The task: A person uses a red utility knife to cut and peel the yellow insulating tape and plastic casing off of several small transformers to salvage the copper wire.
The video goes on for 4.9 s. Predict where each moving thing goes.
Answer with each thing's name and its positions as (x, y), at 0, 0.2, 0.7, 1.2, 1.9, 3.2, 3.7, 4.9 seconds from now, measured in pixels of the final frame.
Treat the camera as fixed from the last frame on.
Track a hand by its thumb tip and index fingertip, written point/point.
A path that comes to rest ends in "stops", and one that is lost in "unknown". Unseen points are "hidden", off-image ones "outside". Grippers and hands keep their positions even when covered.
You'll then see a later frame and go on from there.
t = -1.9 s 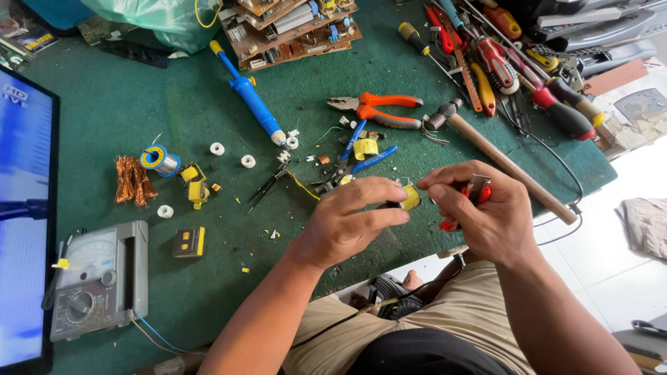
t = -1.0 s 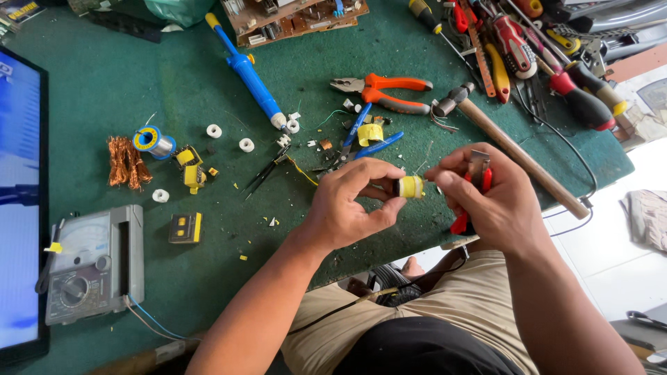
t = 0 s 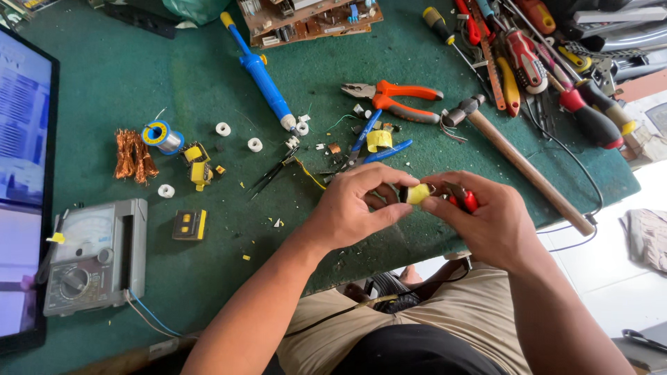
red utility knife: (463, 198) (469, 199) (431, 220) (408, 214) (418, 213) (416, 223) (413, 226) (410, 226)
small yellow-taped transformer coil: (415, 194) (410, 206) (395, 212) stops
left hand: (410, 209)/(416, 186) (406, 216)/(408, 197) (390, 220)/(395, 207) (393, 218)/(394, 207) (391, 217)/(392, 209) (393, 224)/(388, 208) stops
right hand: (425, 203)/(427, 186) (437, 212)/(456, 175) (436, 226)/(425, 214) (415, 217)/(399, 208) (425, 217)/(398, 213) (429, 236)/(413, 221) (424, 239)/(408, 223) (416, 235)/(396, 207)

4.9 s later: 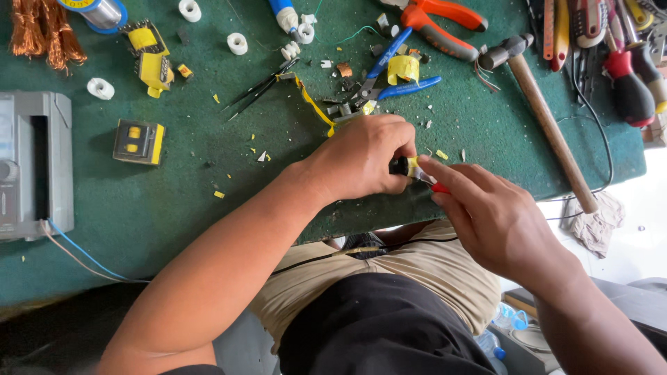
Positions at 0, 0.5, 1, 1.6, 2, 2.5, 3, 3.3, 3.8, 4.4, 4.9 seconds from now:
red utility knife: (436, 185) (477, 188) (502, 144) (489, 152) (475, 156) (471, 123) (474, 96) (490, 77) (500, 101) (529, 80) (532, 81)
small yellow-taped transformer coil: (406, 167) (428, 120) (429, 125) (339, 124) (343, 120) (351, 113) (361, 104) (415, 96) (422, 106) (415, 108) (417, 111)
curled strip of yellow tape: hidden hidden hidden hidden hidden hidden hidden hidden (441, 102) (451, 92) (450, 97)
left hand: (404, 178)/(403, 157) (434, 142)/(435, 104) (434, 144)/(445, 103) (336, 117)/(345, 104) unknown
right hand: (440, 197)/(423, 160) (477, 154)/(449, 125) (451, 146)/(481, 96) (466, 164)/(476, 102) (460, 167)/(463, 102) (460, 132)/(463, 87) (440, 124)/(471, 67) (434, 94)/(453, 80) (448, 108)/(473, 77) (473, 90)/(503, 64) (485, 88)/(514, 68)

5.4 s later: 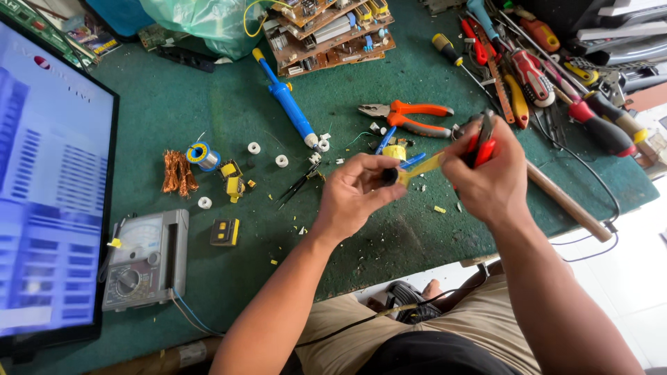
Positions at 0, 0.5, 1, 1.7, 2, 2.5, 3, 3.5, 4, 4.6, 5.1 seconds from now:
red utility knife: (483, 146) (462, 139) (445, 166) (432, 175) (426, 186) (447, 169) (444, 172) (463, 148) (470, 150) (480, 148) (505, 154)
small yellow-taped transformer coil: (393, 176) (382, 171) (393, 178) (396, 168) (388, 162) (392, 177) (389, 173) (386, 172) (382, 166) (379, 160) (347, 172)
curled strip of yellow tape: (425, 166) (412, 157) (410, 162) (406, 171) (405, 175) (414, 184) (423, 167) (438, 156) (446, 149) (448, 154) (477, 159)
left hand: (407, 192)/(397, 164) (393, 185)/(384, 155) (394, 182)/(392, 166) (391, 175)/(383, 166) (390, 171)/(373, 148) (398, 190)/(389, 163) (395, 186)/(390, 159) (378, 172)/(390, 149) (378, 168)/(385, 150) (381, 171)/(378, 152) (371, 165)/(367, 160)
right hand: (449, 152)/(462, 140) (434, 143)/(435, 132) (401, 174)/(407, 169) (410, 168)/(415, 165) (397, 180)/(401, 170) (407, 170)/(412, 170) (416, 156)/(417, 162) (429, 138)/(432, 144) (443, 132)/(444, 140) (447, 133)/(449, 139) (472, 141)/(475, 142)

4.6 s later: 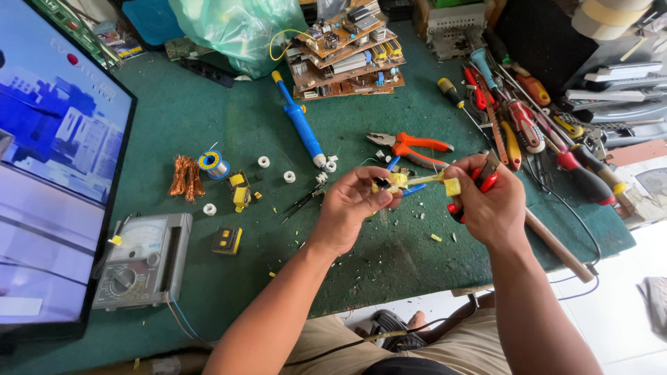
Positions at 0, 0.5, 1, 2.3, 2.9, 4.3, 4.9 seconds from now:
red utility knife: (479, 183) (501, 191) (450, 200) (470, 191) (459, 194) (442, 194) (437, 192)
small yellow-taped transformer coil: (386, 185) (355, 193) (377, 214) hidden (374, 199) (362, 194) (346, 185)
curled strip of yellow tape: (450, 186) (475, 194) (428, 208) (455, 189) (437, 204) (424, 202) (395, 229)
left hand: (387, 196)/(385, 177) (379, 189)/(374, 184) (407, 214)/(410, 204) (258, 162)/(266, 162) (401, 192)/(406, 178) (388, 185)/(386, 182) (369, 173)/(369, 173)
right hand: (451, 167)/(452, 172) (472, 177)/(474, 178) (423, 194)/(424, 195) (447, 177)/(448, 179) (427, 194)/(428, 186) (416, 190)/(411, 194) (407, 190)/(411, 196)

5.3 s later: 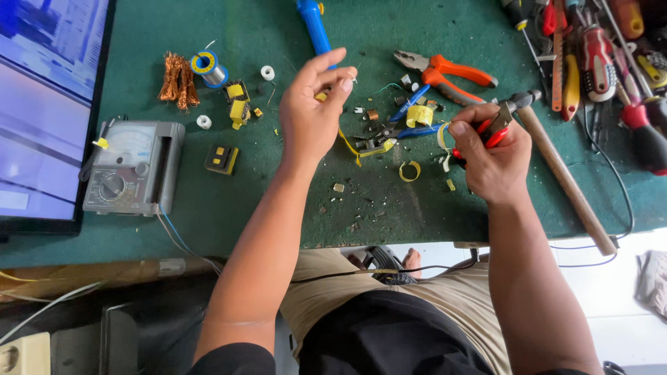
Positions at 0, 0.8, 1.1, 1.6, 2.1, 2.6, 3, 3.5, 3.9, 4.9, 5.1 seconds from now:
red utility knife: (492, 132) (472, 146) (486, 141) (489, 133) (439, 81) (442, 96) (438, 105) (444, 83) (444, 89) (449, 94) (439, 92)
small yellow-taped transformer coil: (323, 97) (386, 136) (310, 93) (320, 83) (376, 93) (388, 100) (388, 103) (392, 81) (388, 85) (395, 91) (388, 92)
thin yellow tape scrap: (443, 138) (428, 147) (351, 79) (340, 85) (330, 91) (320, 96) stops
left hand: (350, 84)/(347, 59) (423, 131)/(422, 127) (340, 77)/(340, 70) (304, 74)/(312, 29) (376, 109)/(368, 57) (400, 122)/(393, 82) (397, 123)/(386, 70) (392, 109)/(388, 74) (389, 105)/(381, 71) (398, 110)/(386, 79) (396, 111)/(384, 74)
right hand: (456, 122)/(457, 126) (436, 131)/(443, 130) (451, 124)/(457, 122) (459, 114)/(464, 111) (407, 81)/(411, 64) (406, 95)/(409, 90) (403, 100)/(405, 91) (410, 85)/(409, 87) (403, 93)/(417, 62) (401, 98)/(405, 82) (401, 102)/(414, 62)

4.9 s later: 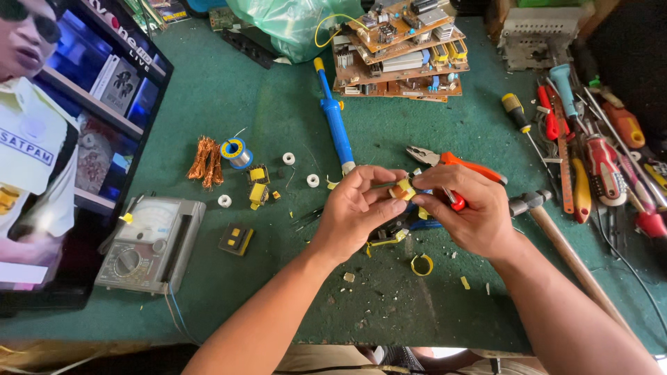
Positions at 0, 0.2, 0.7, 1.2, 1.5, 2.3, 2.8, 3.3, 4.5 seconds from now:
red utility knife: (454, 200) (445, 196) (433, 202) (431, 203) (431, 204) (423, 201) (435, 199) (424, 197) (436, 202)
small yellow-taped transformer coil: (402, 191) (396, 188) (388, 178) (385, 179) (384, 179) (382, 180) (382, 181) (374, 174) (393, 182)
left hand: (406, 209)/(395, 177) (404, 207)/(393, 171) (392, 193)/(380, 162) (393, 194)/(378, 166) (393, 193)/(377, 168) (388, 190)/(378, 166) (387, 192)/(383, 169) (385, 186)/(381, 160) (390, 195)/(389, 177)
right hand: (409, 199)/(412, 185) (409, 202)/(421, 167) (412, 207)/(410, 189) (409, 207)/(404, 190) (408, 206)/(405, 191) (408, 201)/(405, 185) (415, 204)/(401, 184) (406, 199)/(392, 177) (420, 210)/(418, 183)

